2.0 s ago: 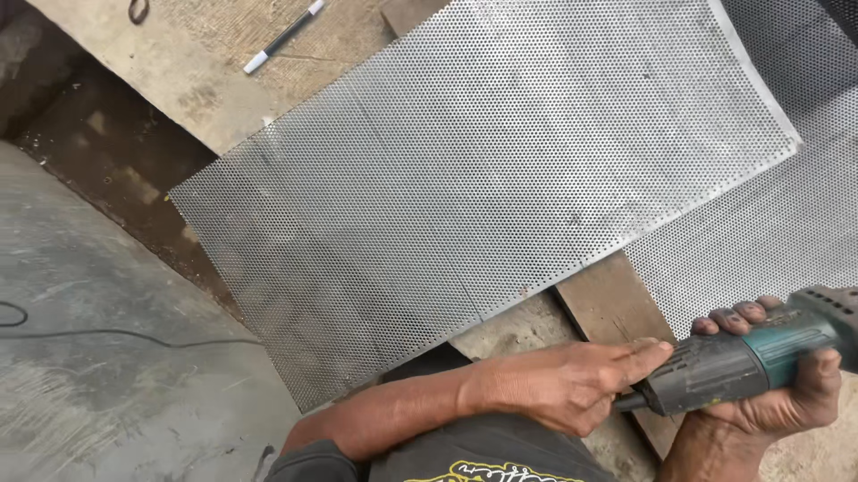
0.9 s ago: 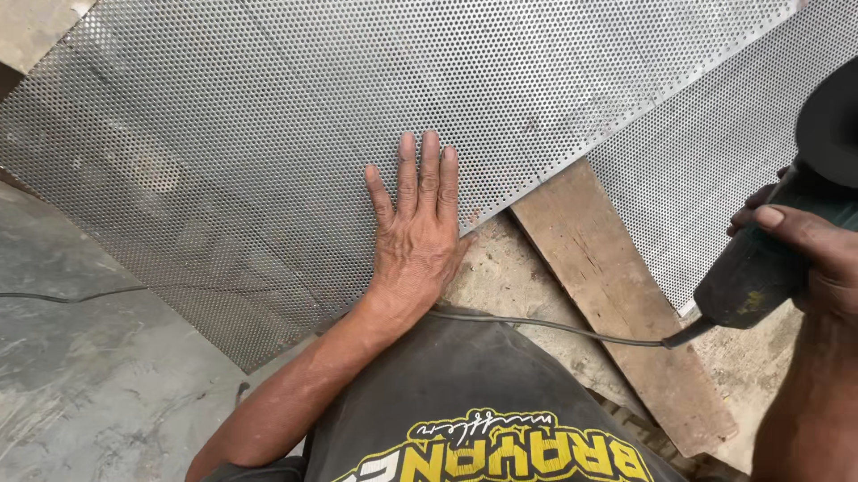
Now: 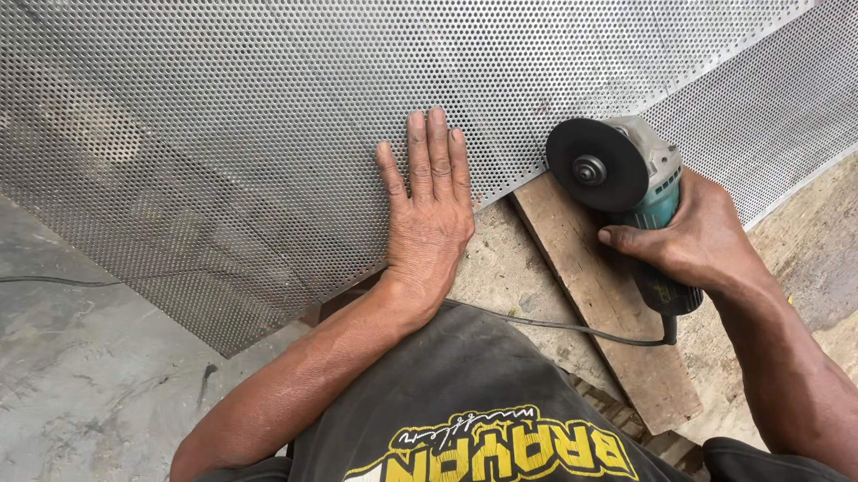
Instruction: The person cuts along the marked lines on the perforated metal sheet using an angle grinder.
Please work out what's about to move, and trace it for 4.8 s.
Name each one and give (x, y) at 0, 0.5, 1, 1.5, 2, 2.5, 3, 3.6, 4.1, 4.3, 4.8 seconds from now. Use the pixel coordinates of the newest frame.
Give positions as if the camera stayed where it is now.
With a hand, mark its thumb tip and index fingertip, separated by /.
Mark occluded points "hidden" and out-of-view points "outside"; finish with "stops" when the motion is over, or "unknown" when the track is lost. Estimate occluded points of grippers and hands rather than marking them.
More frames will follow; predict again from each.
teal angle grinder: (645, 201) (640, 201) (639, 200) (637, 198) (637, 195) (634, 186) (628, 171) (617, 159) (611, 149) (612, 141) (611, 133)
right hand: (604, 235)/(627, 184) (600, 236)/(624, 184) (600, 234)/(625, 182) (598, 229)/(629, 176) (603, 229)/(635, 177) (598, 228)/(638, 154) (594, 214)/(631, 144) (587, 210)/(624, 143) (584, 195)/(616, 124) (582, 183)/(609, 111) (572, 184)/(609, 106)

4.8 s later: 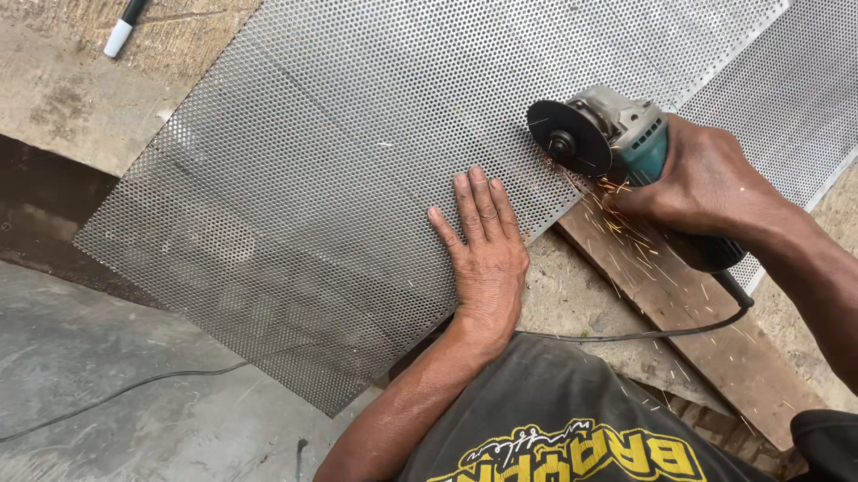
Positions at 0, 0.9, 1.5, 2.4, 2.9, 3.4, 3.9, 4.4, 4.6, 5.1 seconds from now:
teal angle grinder: (639, 155) (628, 141) (616, 127) (607, 116) (603, 114) (595, 104) (591, 94) (583, 89) (583, 86) (577, 79)
left hand: (495, 222)/(495, 178) (496, 221)/(493, 179) (504, 222)/(492, 180) (509, 222)/(494, 177) (502, 224)/(495, 178) (501, 222)/(492, 178) (524, 230)/(494, 177) (508, 221)/(494, 177) (510, 223)/(495, 177) (515, 227)/(496, 178)
right hand: (616, 204)/(631, 133) (599, 189)/(616, 135) (587, 179)/(612, 107) (578, 167)/(601, 109) (574, 162)/(596, 100) (569, 155)/(591, 92) (558, 149)/(587, 84) (552, 146)/(576, 85) (554, 142)/(586, 85) (548, 132)/(572, 89)

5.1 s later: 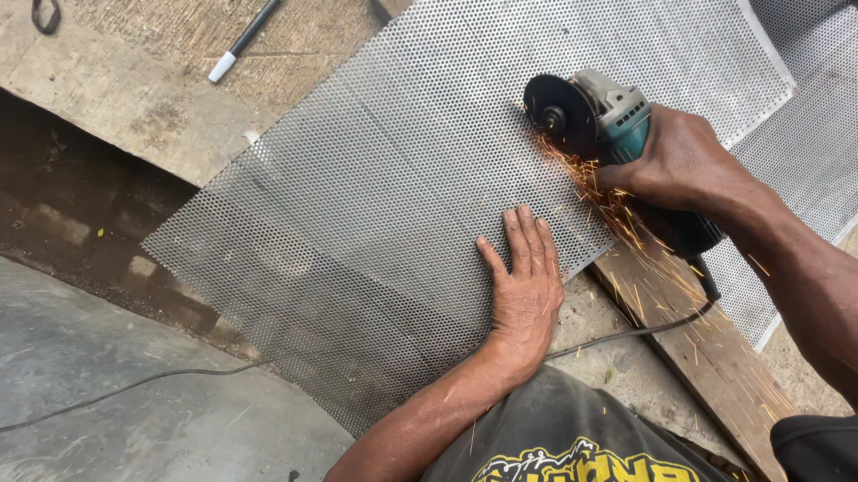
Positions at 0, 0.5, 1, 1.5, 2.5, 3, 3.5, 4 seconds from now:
teal angle grinder: (623, 139) (617, 128) (616, 126) (609, 115) (604, 106) (600, 99) (599, 100) (592, 89)
right hand: (596, 182)/(616, 147) (591, 172)/(617, 129) (585, 171)/(616, 130) (584, 162)/(606, 120) (588, 154)/(603, 113) (575, 144)/(603, 103) (586, 147)/(595, 108) (566, 138)/(584, 101)

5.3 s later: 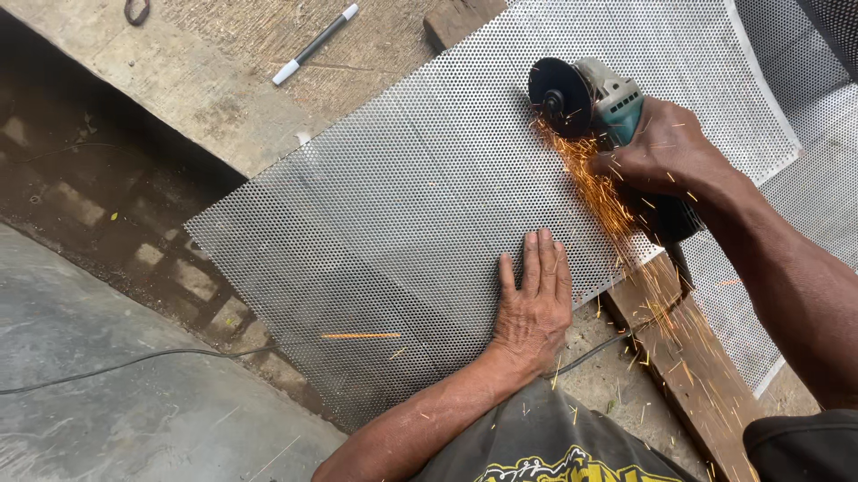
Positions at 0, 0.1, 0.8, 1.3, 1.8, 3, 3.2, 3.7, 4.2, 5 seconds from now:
teal angle grinder: (615, 126) (616, 125) (613, 115) (611, 113) (606, 104) (594, 82) (592, 76) (586, 64) (580, 58) (575, 48)
right hand: (591, 169)/(612, 130) (605, 163)/(613, 117) (596, 157)/(612, 123) (592, 153)/(610, 129) (586, 142)/(607, 116) (570, 126)/(590, 100) (564, 126)/(589, 88) (560, 110)/(578, 79) (557, 104)/(569, 70) (544, 99)/(565, 64)

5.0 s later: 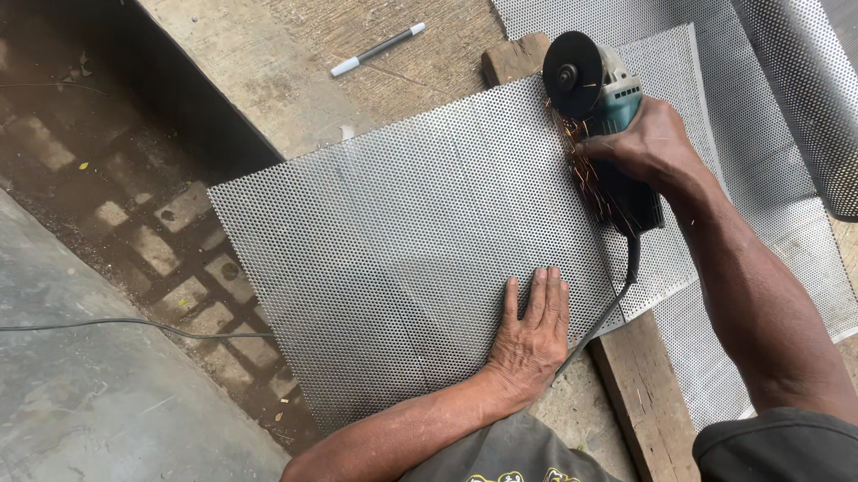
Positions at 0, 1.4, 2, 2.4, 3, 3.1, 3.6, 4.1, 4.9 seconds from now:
teal angle grinder: (615, 111) (799, 267) outside outside outside (793, 478) (726, 357) (694, 348) (693, 348)
large perforated metal sheet: (433, 236) (433, 236) (433, 236) (433, 236) (433, 236) (433, 236) (395, 217) (403, 225) (401, 225)
smaller perforated metal sheet: hidden (676, 185) (684, 180) (701, 185) (725, 248) stops
left hand: (558, 332)/(566, 285) (552, 349)/(575, 285) (668, 306)/(675, 267) (690, 275)/(688, 269) (429, 288)/(343, 270) (363, 345)/(317, 364) (312, 333)/(292, 329) (320, 335)/(279, 372) (324, 335)/(284, 371)
right hand: (580, 149)/(601, 123) (759, 273)/(763, 271) outside outside outside/(766, 476) (767, 471)/(762, 459) (707, 381)/(717, 360) (675, 374)/(682, 340) (672, 373)/(681, 340)

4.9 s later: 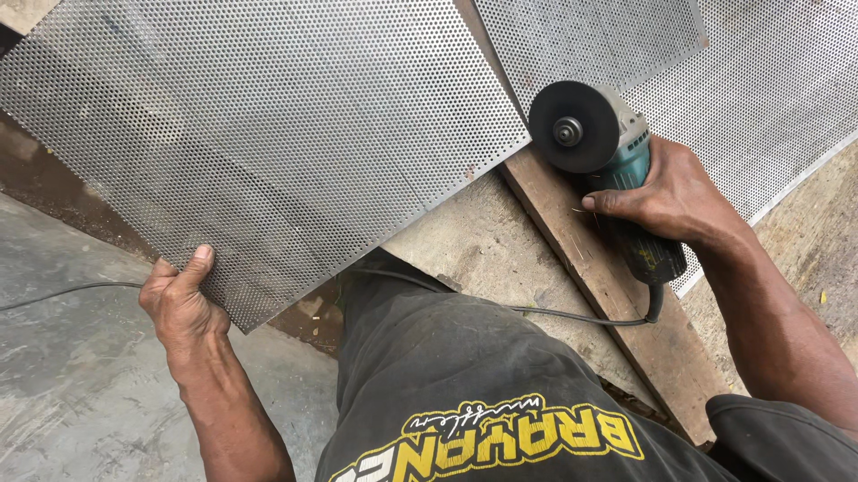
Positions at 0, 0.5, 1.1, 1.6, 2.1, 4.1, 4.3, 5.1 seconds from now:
teal angle grinder: (617, 169) (616, 170) (623, 169) (715, 245) (713, 283) (691, 382) (699, 393) (718, 435)
large perforated metal sheet: (264, 111) (266, 111) (260, 108) (166, 43) (164, 1) outside stops
smaller perforated metal sheet: (583, 32) (583, 32) (583, 32) (583, 32) (583, 32) outside outside hidden
left hand: (212, 250)/(174, 292) (211, 250)/(190, 263) (210, 248)/(193, 241) (35, 162)/outside outside outside outside unknown
right hand: (588, 204)/(609, 163) (589, 206)/(609, 158) (595, 206)/(616, 159) (679, 256)/(690, 237) (691, 284)/(676, 280) (697, 379)/(665, 365) (696, 378)/(659, 362) (694, 431)/(695, 402)

